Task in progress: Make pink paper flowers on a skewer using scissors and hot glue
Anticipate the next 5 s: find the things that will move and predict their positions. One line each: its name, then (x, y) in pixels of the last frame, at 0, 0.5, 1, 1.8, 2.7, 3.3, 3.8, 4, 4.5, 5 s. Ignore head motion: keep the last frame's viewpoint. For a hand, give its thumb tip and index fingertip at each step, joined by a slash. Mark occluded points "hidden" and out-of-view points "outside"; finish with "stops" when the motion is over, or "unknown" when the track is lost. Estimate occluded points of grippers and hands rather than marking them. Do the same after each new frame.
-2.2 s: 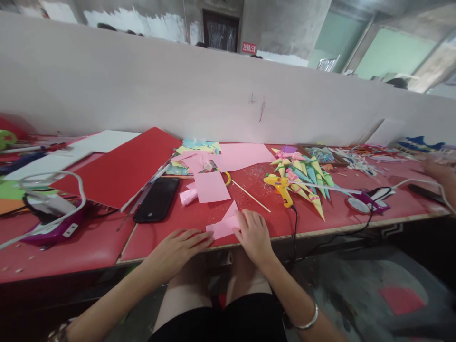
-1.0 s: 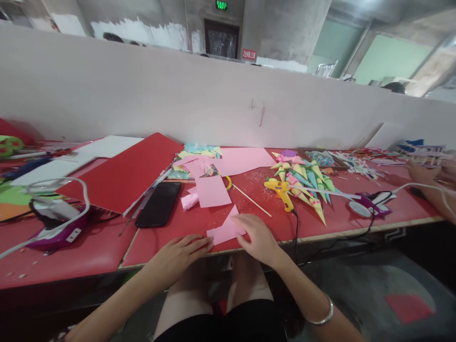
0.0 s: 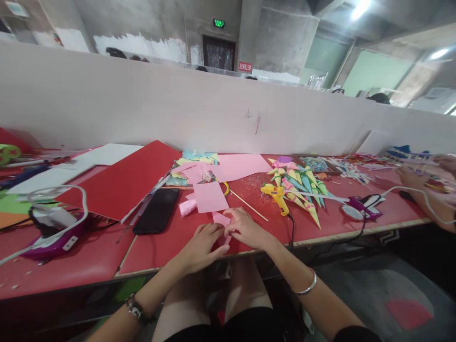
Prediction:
pink paper folded into a triangle: (223, 225) (233, 228) (235, 229) (234, 232) (232, 230) (214, 224) (222, 226) (222, 225) (222, 225) (224, 228)
pink paper strip: hidden (240, 231) (242, 228) (244, 225) (257, 228) (228, 224) (192, 176) (184, 167) (190, 173) (190, 173)
square pink paper sheet: (210, 197) (210, 197) (210, 197) (210, 197) (210, 197) (210, 197) (210, 197) (210, 197) (212, 195) (197, 190)
left hand: (227, 246)/(229, 234) (229, 231)/(230, 222) (227, 225)/(232, 217) (227, 227)/(233, 215) (226, 225)/(232, 215) (225, 225)/(220, 234) (194, 182)/(191, 192) (192, 173)/(190, 172) (208, 203)/(207, 188) (197, 206)/(195, 187)
right hand: (231, 232)/(227, 238) (242, 211)/(236, 216) (242, 216)/(237, 216) (244, 228)/(243, 220) (260, 235)/(252, 234) (238, 231)/(235, 224) (236, 236)/(234, 228) (236, 236)/(233, 229) (238, 238)/(233, 230) (225, 202)/(223, 198)

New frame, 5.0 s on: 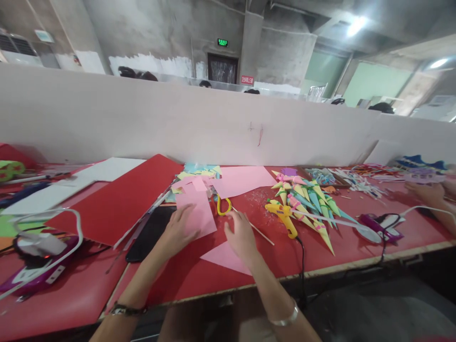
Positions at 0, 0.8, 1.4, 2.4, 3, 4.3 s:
pink paper folded into a triangle: (224, 256) (224, 256) (231, 258) (226, 238) (209, 219) (187, 186)
scissors with yellow and orange handles: (218, 199) (215, 194) (235, 177) hidden (240, 216) (228, 238)
square pink paper sheet: (197, 214) (191, 223) stops
left hand: (197, 228)/(196, 207) (194, 246)/(201, 227) (213, 247)/(212, 233) (221, 231)/(221, 227) (221, 226)/(217, 239) (205, 196)/(203, 214)
right hand: (228, 224)/(226, 218) (220, 199)/(223, 195) (231, 182)/(240, 186) unknown

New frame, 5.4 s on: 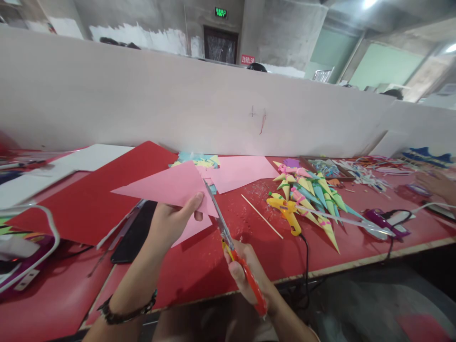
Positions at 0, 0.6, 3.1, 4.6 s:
pink paper folded into a triangle: (173, 185) (173, 187) (155, 169) (167, 174)
scissors with yellow and orange handles: (228, 241) (229, 233) hidden (236, 228)
left hand: (200, 196)/(198, 220) (201, 195)/(198, 221) (197, 188)/(197, 199) (199, 197)/(197, 209)
right hand: (228, 266)/(233, 267) (226, 271)/(226, 260) unknown

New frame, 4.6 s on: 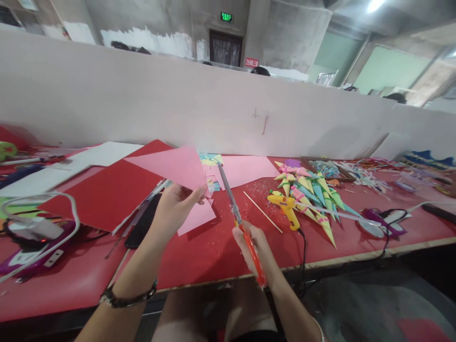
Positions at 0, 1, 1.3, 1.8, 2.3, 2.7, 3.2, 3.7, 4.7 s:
pink paper folded into a triangle: (178, 166) (183, 225) (205, 223) (220, 227) (220, 252) (223, 246) (222, 243) (225, 244) (221, 247)
scissors with yellow and orange handles: (238, 218) (227, 191) (232, 192) stops
left hand: (205, 188)/(203, 199) (194, 239)/(189, 256) (202, 242)/(200, 247) (205, 244)/(205, 253) (211, 247)/(209, 261) (211, 247)/(204, 265) (218, 260)/(214, 227) (226, 262)/(223, 240) (225, 264)/(223, 248)
right hand: (232, 230)/(241, 243) (225, 193)/(223, 191) (211, 211)/(206, 210) (222, 237)/(214, 224) (226, 237)/(223, 240) (243, 229)/(238, 231) (230, 244)/(231, 253) (233, 262)/(232, 231) (237, 252)/(230, 236)

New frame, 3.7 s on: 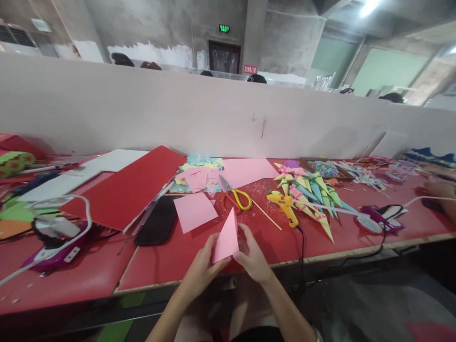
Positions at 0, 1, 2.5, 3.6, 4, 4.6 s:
pink paper folded into a triangle: (227, 239) (223, 242) (233, 253) (229, 244) stops
left hand: (228, 256)/(225, 237) (227, 257)/(225, 243) (215, 278)/(226, 257) (216, 250)/(212, 260) (216, 249)/(212, 258) (211, 260)/(224, 244)
right hand: (233, 253)/(232, 227) (237, 246)/(230, 231) (247, 263)/(230, 258) (241, 241)/(245, 247) (241, 239)/(244, 245) (241, 238)/(243, 244)

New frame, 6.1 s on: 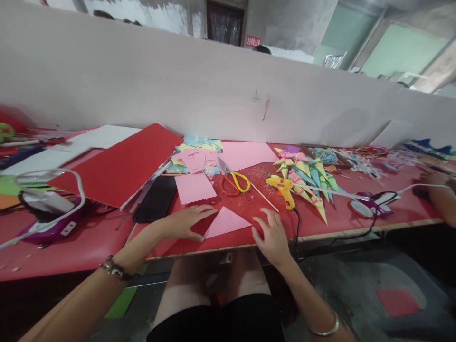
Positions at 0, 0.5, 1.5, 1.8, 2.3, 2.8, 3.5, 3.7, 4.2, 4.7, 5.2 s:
pink paper folded into a triangle: (226, 222) (228, 223) (226, 231) (224, 215) (220, 205) (221, 210) (221, 214) (220, 216) (217, 216) (217, 216) (214, 218)
left hand: (205, 239)/(219, 211) (218, 225)/(220, 223) (215, 235)/(219, 237) (212, 218)/(208, 212) (219, 213)/(216, 227) (221, 218)/(218, 225) (220, 223)/(223, 217) (223, 227)/(224, 217) (221, 219)/(223, 221) (221, 219)/(221, 221) (221, 220)/(219, 224)
right hand: (254, 228)/(251, 219) (234, 227)/(230, 211) (239, 234)/(234, 236) (236, 217)/(240, 221) (233, 213)/(237, 204) (224, 218)/(222, 219) (221, 221)/(219, 219) (220, 222)/(217, 218) (225, 216)/(226, 212) (229, 212)/(224, 215) (227, 215)/(222, 213)

